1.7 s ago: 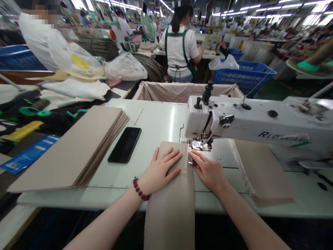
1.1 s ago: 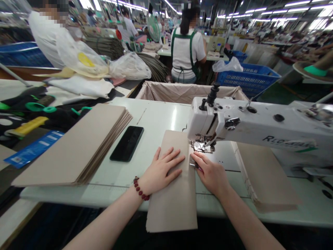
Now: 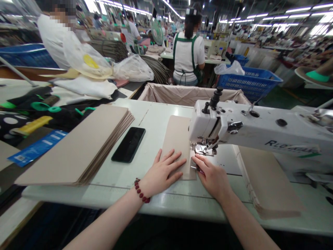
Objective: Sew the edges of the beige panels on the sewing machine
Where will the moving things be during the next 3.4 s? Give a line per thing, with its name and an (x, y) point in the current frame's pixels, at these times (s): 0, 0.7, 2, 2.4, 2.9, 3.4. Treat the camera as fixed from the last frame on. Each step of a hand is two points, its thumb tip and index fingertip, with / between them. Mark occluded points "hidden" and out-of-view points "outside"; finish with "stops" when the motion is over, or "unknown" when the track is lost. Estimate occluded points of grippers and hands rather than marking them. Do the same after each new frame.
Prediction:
beige panel: (178, 145) (179, 130) (181, 127) (180, 128) (147, 194) (168, 200)
red-handled thread snips: (198, 169) (198, 169) (198, 168) (198, 169) (210, 178) (237, 239)
left hand: (181, 173)/(187, 160) (185, 171)/(189, 155) (186, 164)/(188, 149) (186, 162)/(186, 146) (155, 178)/(164, 165) (185, 190)/(197, 182)
right hand: (201, 169)/(193, 158) (201, 169)/(194, 158) (201, 169)/(194, 158) (201, 170)/(194, 159) (211, 183)/(207, 176) (236, 245)/(233, 241)

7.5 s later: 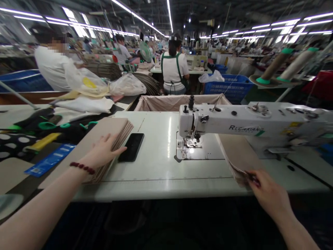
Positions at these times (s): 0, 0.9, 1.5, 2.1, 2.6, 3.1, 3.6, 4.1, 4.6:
beige panel: (239, 152) (166, 196) (170, 186) (171, 183) (172, 179) (171, 165) (172, 152) (171, 141) (170, 132)
red-handled thread snips: (253, 179) (188, 160) (190, 159) stops
right hand: (249, 178)/(247, 173) (191, 161)/(183, 151) (194, 160)/(185, 150) stops

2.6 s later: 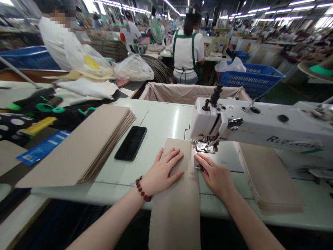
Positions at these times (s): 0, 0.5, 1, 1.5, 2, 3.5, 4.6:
beige panel: (176, 191) (176, 172) (178, 156) (179, 142) (178, 131) (181, 125) (168, 193)
red-handled thread snips: (201, 169) (201, 168) (201, 168) (201, 169) (201, 169) (202, 166) (234, 226)
left hand: (182, 172)/(185, 155) (182, 172)/(187, 159) (182, 172)/(187, 160) (182, 173)/(187, 161) (185, 173)/(190, 156) (187, 160)/(186, 143) (178, 195)/(194, 186)
right hand: (206, 169)/(196, 155) (206, 170)/(196, 156) (206, 170)/(195, 156) (206, 170)/(195, 156) (207, 170)/(196, 156) (206, 169)/(198, 157) (232, 231)/(229, 230)

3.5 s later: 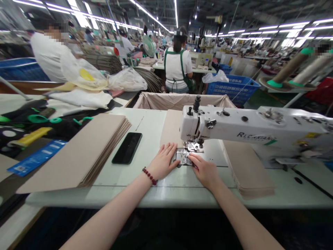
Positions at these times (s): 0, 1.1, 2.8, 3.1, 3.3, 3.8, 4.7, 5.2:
beige panel: (173, 129) (161, 189) hidden hidden (78, 148) stops
beige panel: (247, 162) (247, 162) (243, 159) (246, 158) (260, 156) (192, 209) (170, 192) (171, 191)
red-handled thread snips: (193, 164) (220, 212) (257, 191) (276, 180) (322, 184) (257, 177) (193, 170) (193, 169)
left hand: (179, 159)/(177, 145) (172, 190)/(185, 181) unknown
right hand: (196, 166)/(188, 156) (218, 215)/(217, 216) (259, 192)/(250, 182) (261, 178)/(266, 184) (297, 175)/(293, 173) outside (194, 169)/(187, 159) (194, 169)/(188, 158)

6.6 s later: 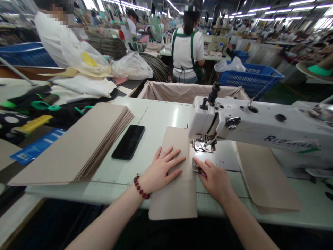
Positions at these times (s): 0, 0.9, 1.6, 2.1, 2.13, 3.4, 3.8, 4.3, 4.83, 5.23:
beige panel: (175, 170) (177, 143) (178, 127) (178, 123) (178, 124) (171, 150) (155, 197) (166, 200) (166, 192) (164, 200)
red-handled thread snips: (200, 172) (201, 173) (202, 174) (202, 174) (202, 174) (200, 171) (234, 201) (229, 228) (242, 224) (243, 225)
left hand: (180, 170)/(186, 158) (180, 170)/(186, 158) (185, 168)/(188, 151) (186, 159)/(187, 144) unknown
right hand: (202, 172)/(195, 158) (202, 172)/(195, 159) (202, 172)/(195, 159) (202, 172)/(195, 159) (202, 172)/(195, 159) (202, 172)/(196, 161) (228, 203)/(227, 202) (226, 231)/(225, 233) (235, 225)/(232, 216) (241, 226)/(235, 206)

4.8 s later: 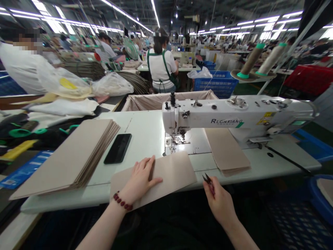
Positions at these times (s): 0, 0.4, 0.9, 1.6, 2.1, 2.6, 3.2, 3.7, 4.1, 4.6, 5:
beige panel: (153, 178) (150, 179) (73, 153) (68, 153) stops
beige panel: (225, 147) (225, 147) (225, 150) (159, 188) (159, 183) (160, 179) (160, 180) (161, 178) (160, 168) (160, 154) (160, 144)
red-handled thread snips: (209, 183) (212, 186) (229, 173) (153, 228) (177, 164) stops
left hand: (161, 177)/(156, 158) (131, 176)/(132, 175) (71, 136)/(63, 141) (168, 182)/(172, 164) (166, 170)/(167, 154) (163, 165)/(166, 150) (163, 164)/(166, 151) (162, 162)/(166, 149) unknown
right hand: (204, 185)/(203, 182) (210, 186)/(206, 175) (232, 175)/(223, 168) (155, 225)/(153, 220) (178, 164)/(172, 156) stops

